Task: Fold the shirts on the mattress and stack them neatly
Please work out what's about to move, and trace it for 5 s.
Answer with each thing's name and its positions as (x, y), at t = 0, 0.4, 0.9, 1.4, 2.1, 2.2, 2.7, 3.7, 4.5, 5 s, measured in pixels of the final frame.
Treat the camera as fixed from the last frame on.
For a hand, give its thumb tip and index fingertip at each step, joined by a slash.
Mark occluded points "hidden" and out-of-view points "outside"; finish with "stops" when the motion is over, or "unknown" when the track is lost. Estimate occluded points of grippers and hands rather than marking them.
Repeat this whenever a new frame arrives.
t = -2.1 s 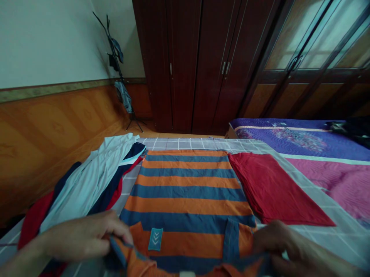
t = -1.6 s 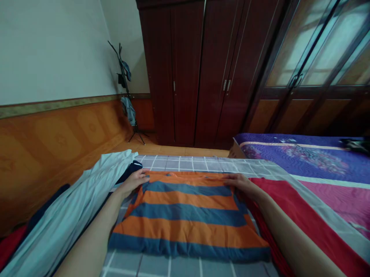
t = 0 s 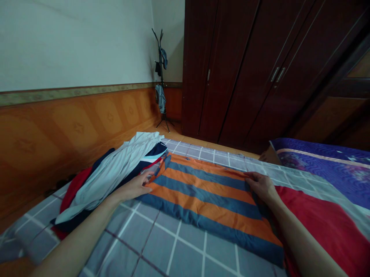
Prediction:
left hand: (154, 190)/(158, 175) (154, 192)/(158, 176) (140, 201)/(152, 200) (130, 206)/(140, 209) (188, 211)/(194, 211) (199, 206)/(203, 188) (204, 187)/(205, 174) (204, 188)/(209, 177) (186, 169)/(186, 158) (202, 184)/(208, 179)
right hand: (247, 178)/(243, 175) (216, 207)/(209, 196) (275, 247)/(258, 236) (287, 266)/(268, 251) (220, 225)/(215, 216) (207, 208)/(207, 191) (211, 190)/(212, 177) (212, 189)/(214, 174) (220, 188)/(222, 174) (210, 196)/(209, 179)

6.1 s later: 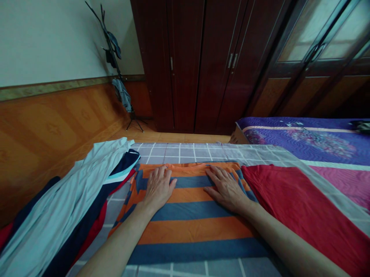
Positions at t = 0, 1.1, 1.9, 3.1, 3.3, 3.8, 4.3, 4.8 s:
left hand: (175, 179)/(172, 174) (187, 190)/(188, 173) (163, 176)/(160, 163) (160, 237)/(161, 204) (157, 234)/(158, 206) (158, 243)/(156, 204) (158, 252)/(155, 205) (170, 229)/(163, 191)
right hand: (206, 186)/(206, 171) (197, 203)/(193, 178) (207, 182)/(211, 166) (183, 206)/(185, 184) (134, 271)/(141, 220) (228, 240)/(229, 211) (176, 237)/(177, 208) (177, 218)/(181, 195)

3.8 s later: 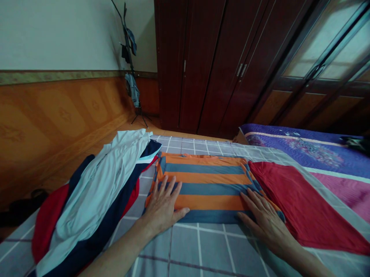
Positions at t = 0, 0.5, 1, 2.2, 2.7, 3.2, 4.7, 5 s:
orange and blue striped shirt: (208, 186) (208, 186) (208, 186) (204, 188) (207, 188) (207, 192) (201, 189) (199, 190)
left hand: (188, 210)/(181, 183) (188, 216)/(181, 184) (197, 201)/(186, 174) (197, 195)/(191, 174) (208, 202)/(207, 182) (305, 259)/(293, 221) (160, 175)/(160, 169) (159, 174)/(160, 170)
right hand: (239, 213)/(240, 194) (199, 208)/(199, 188) (199, 196)/(201, 179) (240, 185)/(242, 173) (256, 182)/(261, 192) unknown

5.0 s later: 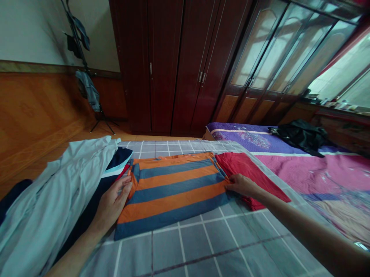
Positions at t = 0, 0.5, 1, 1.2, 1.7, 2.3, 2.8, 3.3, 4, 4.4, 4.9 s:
orange and blue striped shirt: (176, 189) (180, 188) (167, 186) (157, 187) (153, 188) (153, 190) (155, 190) (154, 190) (161, 190) (159, 189) (160, 187)
left hand: (131, 183)/(132, 179) (129, 181)/(132, 177) (122, 177)/(126, 176) (123, 177)/(127, 176) (127, 181)/(129, 177) (130, 190)/(130, 178) (130, 197)/(132, 185) (132, 200)/(129, 197) (152, 206)/(149, 214) (178, 206)/(174, 209) (175, 209)/(172, 212)

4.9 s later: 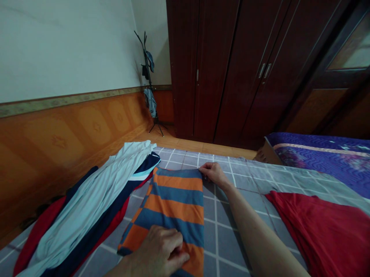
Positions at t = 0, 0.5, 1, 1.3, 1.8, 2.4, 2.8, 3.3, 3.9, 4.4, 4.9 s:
orange and blue striped shirt: (173, 212) (174, 211) (173, 213) (173, 213) (170, 213) (169, 212) (169, 214) (172, 214) (174, 214) (169, 210) (166, 217)
left hand: (183, 254)/(177, 257) (183, 254)/(177, 256) (175, 247)/(169, 248) (163, 241)/(156, 244) (174, 275)/(170, 263) (166, 270)/(159, 269) (178, 273)/(178, 275) (173, 247)/(173, 206) (173, 237)/(166, 197) (168, 239)/(159, 195) (179, 254)/(179, 211)
right hand: (200, 169)/(201, 172) (200, 167)/(200, 170) (194, 170)/(196, 172) (197, 168)/(197, 170) (173, 182)/(175, 175) (169, 187)/(173, 179) (169, 186)/(173, 179) (169, 186)/(172, 179) (157, 197)/(159, 185) (163, 256)/(162, 218) outside/(178, 239)

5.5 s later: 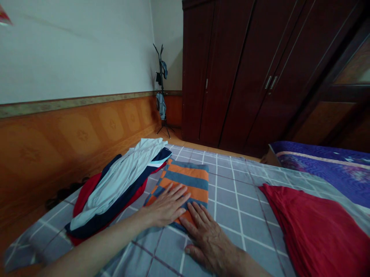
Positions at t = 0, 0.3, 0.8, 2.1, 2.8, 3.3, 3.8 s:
orange and blue striped shirt: (182, 190) (182, 189) (183, 191) (180, 193) (200, 238) (201, 241) (233, 251)
right hand: (187, 252)/(180, 218) (187, 253)/(178, 225) (190, 254)/(180, 223) (200, 210)/(206, 214) (244, 270)/outside outside outside

